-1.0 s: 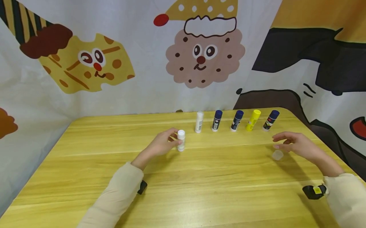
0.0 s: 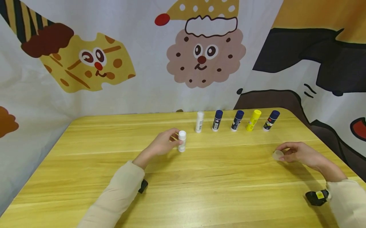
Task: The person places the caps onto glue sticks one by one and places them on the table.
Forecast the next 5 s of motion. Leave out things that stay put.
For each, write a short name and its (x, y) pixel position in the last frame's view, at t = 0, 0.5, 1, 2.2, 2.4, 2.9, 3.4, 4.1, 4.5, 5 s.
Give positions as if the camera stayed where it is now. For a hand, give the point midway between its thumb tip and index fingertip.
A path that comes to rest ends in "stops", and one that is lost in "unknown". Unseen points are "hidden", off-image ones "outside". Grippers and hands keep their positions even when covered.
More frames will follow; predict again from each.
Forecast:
white glue stick: (182, 141) (182, 142) (182, 141) (179, 140) (181, 141) (182, 144) (186, 145) (190, 150) stops
translucent glue stick cap: (278, 155) (278, 155) (277, 154) (256, 143) (250, 142) (231, 141) (215, 144) (206, 149) stops
left hand: (183, 139) (184, 138) (183, 139) (181, 138) (183, 139) (186, 141) (190, 146) (194, 152) (195, 155) (196, 156)
right hand: (280, 155) (280, 155) (279, 154) (257, 143) (250, 142) (230, 142) (216, 145) (204, 151) (202, 152) (202, 154)

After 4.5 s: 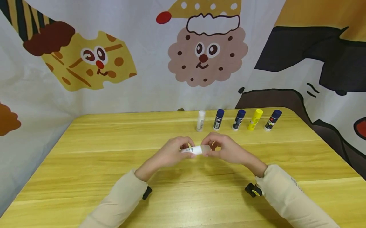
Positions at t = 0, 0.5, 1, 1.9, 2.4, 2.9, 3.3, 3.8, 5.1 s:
white glue stick: (192, 151) (192, 152) (193, 152) (193, 151) (192, 150) (191, 150) (191, 149) (190, 148) (187, 133)
translucent glue stick cap: (205, 149) (205, 150) (204, 150) (202, 150) (200, 149) (200, 149) (199, 147) (201, 144) (195, 126)
left hand: (196, 154) (197, 155) (199, 155) (197, 154) (196, 153) (196, 153) (196, 151) (192, 148) (175, 146)
right hand: (203, 152) (203, 153) (201, 153) (198, 153) (197, 153) (197, 152) (197, 150) (199, 148) (192, 127)

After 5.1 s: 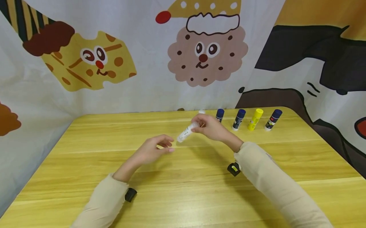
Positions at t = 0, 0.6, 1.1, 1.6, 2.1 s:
white glue stick: (186, 133) (185, 129) (183, 126) (181, 124) (180, 124)
translucent glue stick cap: (195, 125) (189, 120) (185, 116) (184, 115) (181, 115)
left hand: (174, 146) (169, 145) (163, 145) (159, 145) (154, 144)
right hand: (192, 127) (187, 119) (184, 115) (183, 114) (181, 114)

